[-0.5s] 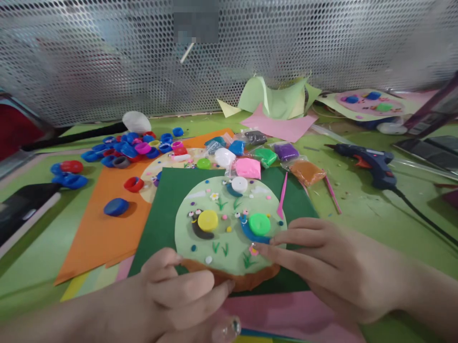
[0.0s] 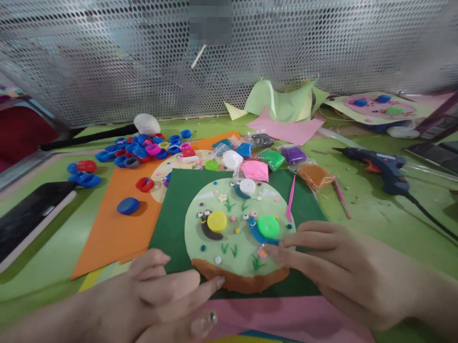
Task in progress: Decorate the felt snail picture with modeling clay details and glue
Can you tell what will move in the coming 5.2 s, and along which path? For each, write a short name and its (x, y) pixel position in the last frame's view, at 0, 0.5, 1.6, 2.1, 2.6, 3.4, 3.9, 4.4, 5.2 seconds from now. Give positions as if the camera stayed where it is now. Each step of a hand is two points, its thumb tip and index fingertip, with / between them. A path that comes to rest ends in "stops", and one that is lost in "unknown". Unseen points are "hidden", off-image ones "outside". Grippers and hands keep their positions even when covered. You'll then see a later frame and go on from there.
brown modeling clay strip: (244, 283) (241, 283) (241, 285) (240, 285) (242, 283) (241, 284) (242, 285) (225, 289) (220, 281)
right hand: (312, 266)/(273, 252) (316, 267)/(274, 255) (317, 264)/(273, 255) (315, 264)/(275, 253) (316, 269)/(274, 256) (315, 271)/(273, 257) (315, 275)/(272, 257) (272, 317)/(237, 291) (249, 314)/(217, 298)

